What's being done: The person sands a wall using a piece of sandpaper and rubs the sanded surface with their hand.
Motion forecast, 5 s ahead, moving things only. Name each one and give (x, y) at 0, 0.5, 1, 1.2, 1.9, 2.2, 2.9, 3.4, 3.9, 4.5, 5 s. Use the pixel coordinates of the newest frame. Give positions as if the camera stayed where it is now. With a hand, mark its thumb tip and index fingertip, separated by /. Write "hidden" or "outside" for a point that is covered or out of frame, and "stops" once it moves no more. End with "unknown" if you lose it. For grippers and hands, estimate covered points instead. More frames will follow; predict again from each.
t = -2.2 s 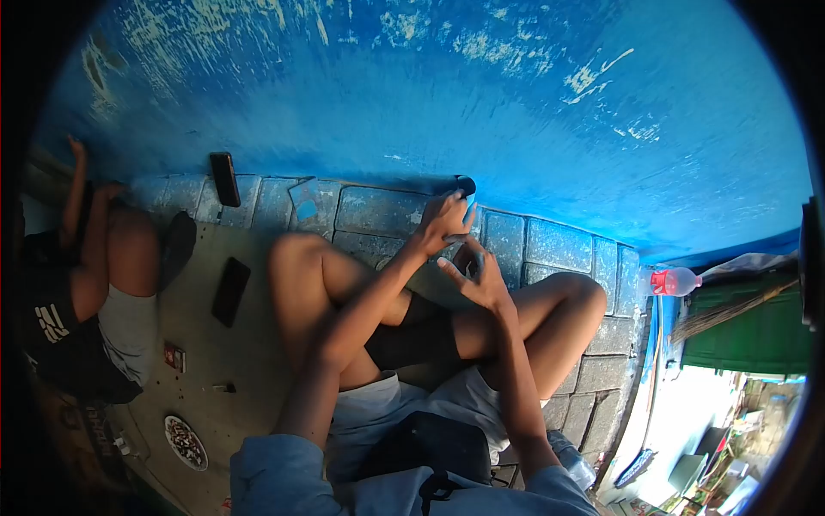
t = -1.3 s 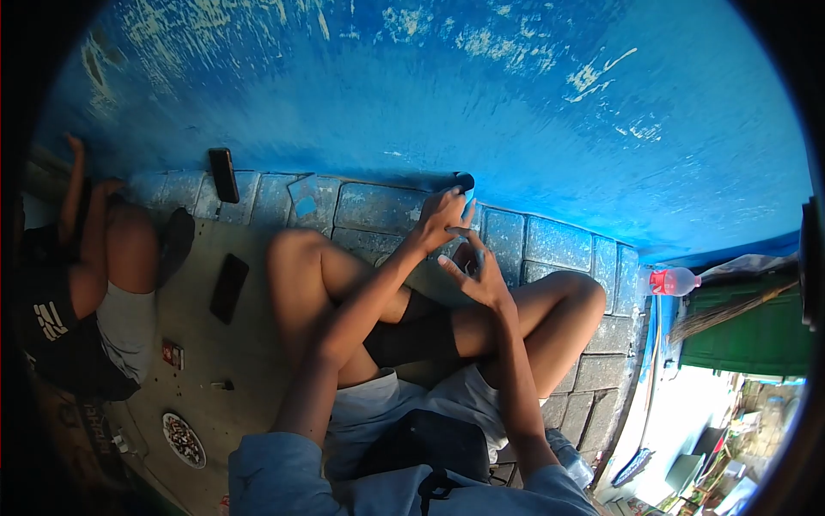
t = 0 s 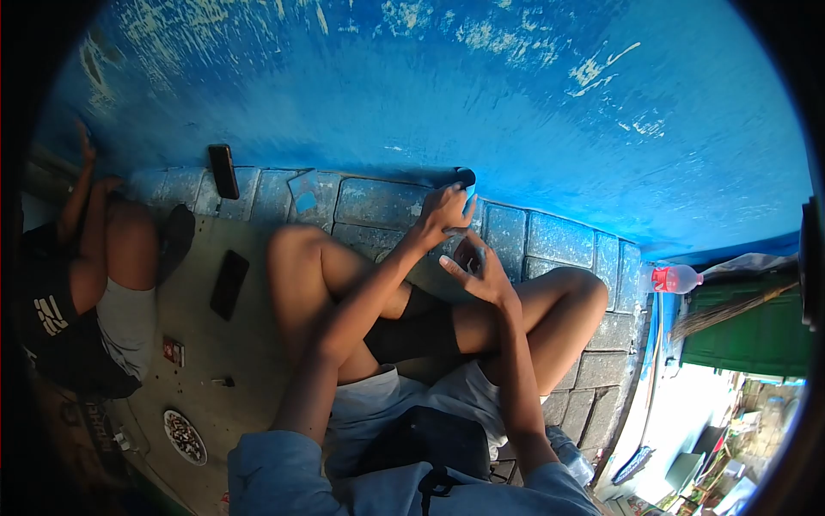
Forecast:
folded blue sandpaper: (467, 181) (467, 181) (469, 181) (469, 182) (468, 181) (452, 157) (449, 154) (460, 165) (453, 154) (456, 154) (445, 164)
left hand: (474, 197)/(460, 201) (474, 199)/(461, 201) (477, 200)/(465, 198) (478, 200)/(466, 199) (473, 196)/(461, 200) (468, 173)/(458, 181) (459, 162)/(453, 161) (467, 172)/(460, 164) (463, 167)/(457, 167) (465, 164)/(457, 166) (454, 171)/(447, 172)
right hand: (444, 263)/(451, 233) (443, 265)/(449, 235) (446, 264)/(450, 235) (448, 258)/(456, 228) (442, 268)/(447, 249) (443, 270)/(450, 263) (442, 274)/(452, 271) (439, 272)/(448, 267) stops

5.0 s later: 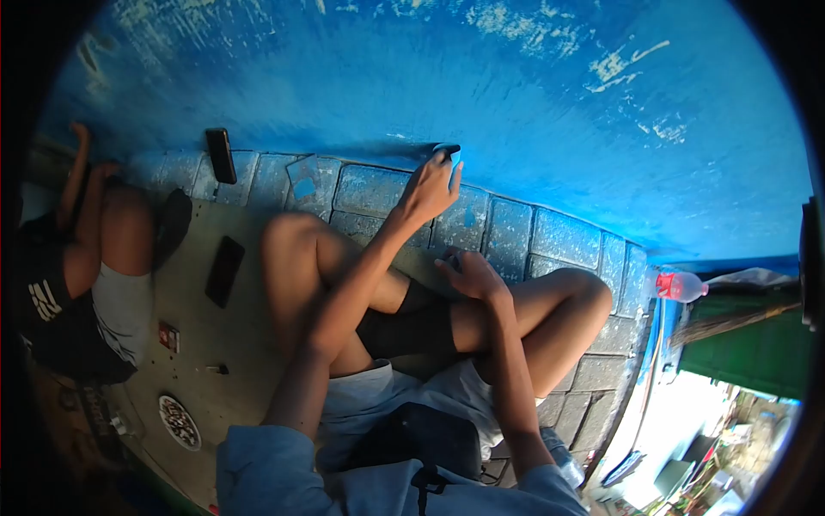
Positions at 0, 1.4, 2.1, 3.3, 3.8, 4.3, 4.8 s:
folded blue sandpaper: (450, 155) (406, 127) (399, 124) (407, 137) (413, 140) (411, 119) (418, 149)
left hand: (460, 163)/(452, 163) (417, 135)/(412, 135) (410, 128)/(406, 136) (418, 143)/(414, 148) (420, 145)/(416, 149) (424, 129)/(419, 137) (421, 144)/(418, 150)

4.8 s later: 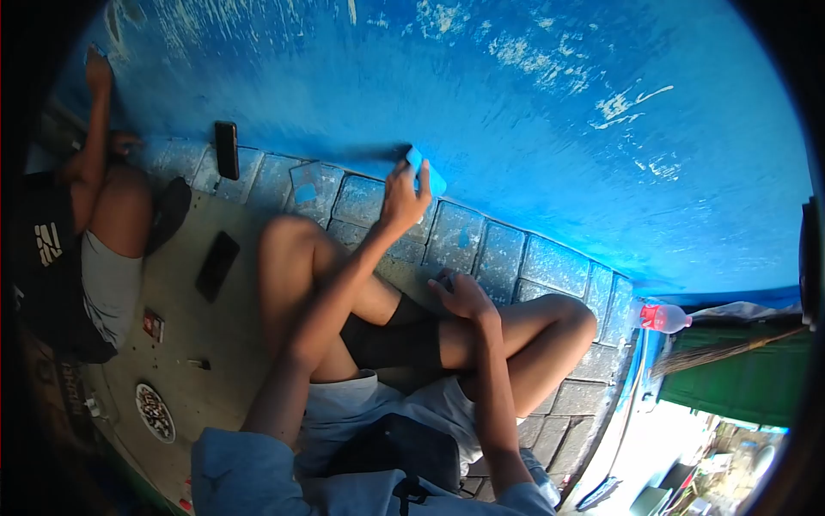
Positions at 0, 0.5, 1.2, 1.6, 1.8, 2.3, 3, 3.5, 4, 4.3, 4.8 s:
folded blue sandpaper: (423, 168) (429, 174) (426, 163) (430, 165) (432, 169) (430, 167) hidden hidden (424, 164) (427, 169) (438, 174)
left hand: (427, 163)/(423, 168) (438, 179)/(433, 182) (436, 165)/(431, 170) (438, 166)/(430, 168) (442, 167)/(434, 173) (441, 168)/(434, 171) (433, 156)/(421, 154) (427, 151)/(414, 144) (424, 154)/(412, 142) (429, 161)/(415, 146) (450, 175)/(438, 176)
right hand: (432, 283)/(439, 280) (432, 279)/(441, 274) (596, 281)/(556, 238) (508, 255)/(508, 237) (502, 268)/(500, 250) (534, 291)/(527, 282) (381, 256)/(375, 242) (337, 284)/(328, 272) (326, 285)/(318, 272) (310, 287)/(301, 274) (389, 281)/(373, 260)

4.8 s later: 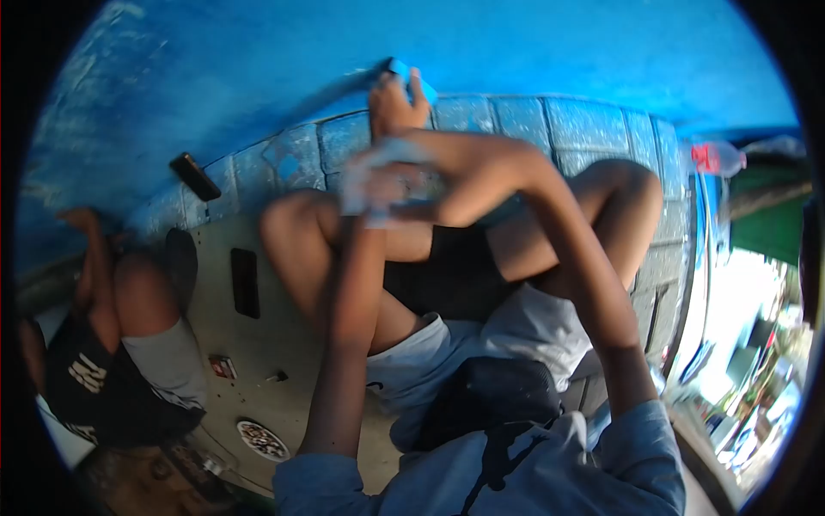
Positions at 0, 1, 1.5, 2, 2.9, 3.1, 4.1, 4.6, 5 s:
folded blue sandpaper: (406, 75) (418, 63) (411, 48) (406, 45) (411, 64) stops
left hand: (419, 69)/(408, 78) (434, 70)/(427, 74) (428, 55)/(425, 59) (416, 47)/(415, 53) (423, 68)/(419, 73) stops
right hand: (390, 226)/(358, 210) (476, 183)/(485, 175) (477, 182)/(487, 178) (477, 180)/(485, 175) (533, 88)/(485, 120) (477, 120)/(464, 164) (464, 145)/(469, 158) (486, 169)/(457, 149) (541, 159)/(464, 137)

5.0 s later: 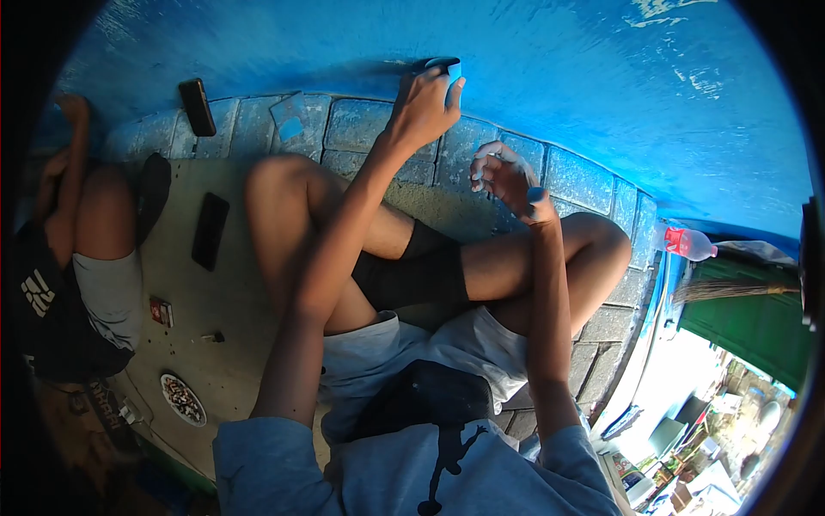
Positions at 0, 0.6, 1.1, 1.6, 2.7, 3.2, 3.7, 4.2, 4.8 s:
folded blue sandpaper: (451, 70) (452, 71) (451, 70) (451, 70) (452, 71) (461, 64) (462, 49) (465, 49) (456, 59)
left hand: (459, 81)/(452, 85) (460, 82)/(452, 84) (461, 83)/(453, 86) (461, 84)/(451, 86) (459, 84)/(449, 86) (468, 67)/(462, 69) (472, 55)/(467, 59) (473, 65)/(469, 71) (461, 63)/(459, 72)
right hand: (543, 197)/(476, 155) (470, 208)/(478, 177) (460, 216)/(462, 182) (479, 213)/(481, 177) (473, 215)/(481, 184) (478, 212)/(485, 186) (479, 213)/(485, 186) (478, 206)/(488, 181) (589, 167)/(632, 175)

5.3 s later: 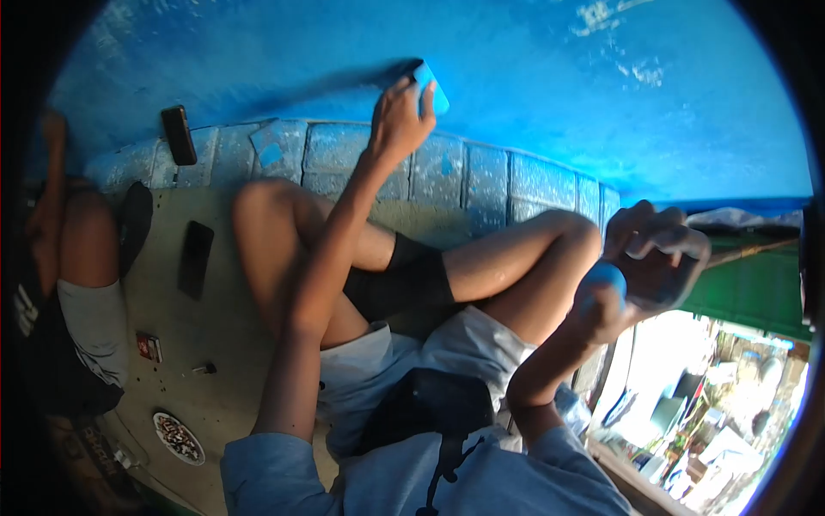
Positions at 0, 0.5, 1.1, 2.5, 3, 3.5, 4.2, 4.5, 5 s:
folded blue sandpaper: (428, 81) (434, 93) (437, 106) hidden hidden (443, 125) (450, 119) (444, 111) (441, 101)
left hand: (434, 86)/(425, 91) (438, 89)/(429, 88) (430, 85)/(421, 84) (428, 87)/(417, 77) (429, 86)/(420, 81) (443, 100)/(435, 99) (446, 92)/(440, 89) (446, 113)/(445, 108) (448, 107)/(439, 108)
right hand: (588, 283)/(661, 237) (597, 482)/(684, 434) (602, 476)/(693, 428) (616, 471)/(685, 410) (623, 473)/(689, 406) (628, 454)/(681, 399) (641, 420)/(684, 386) (619, 447)/(687, 377) (588, 199)/(621, 196)

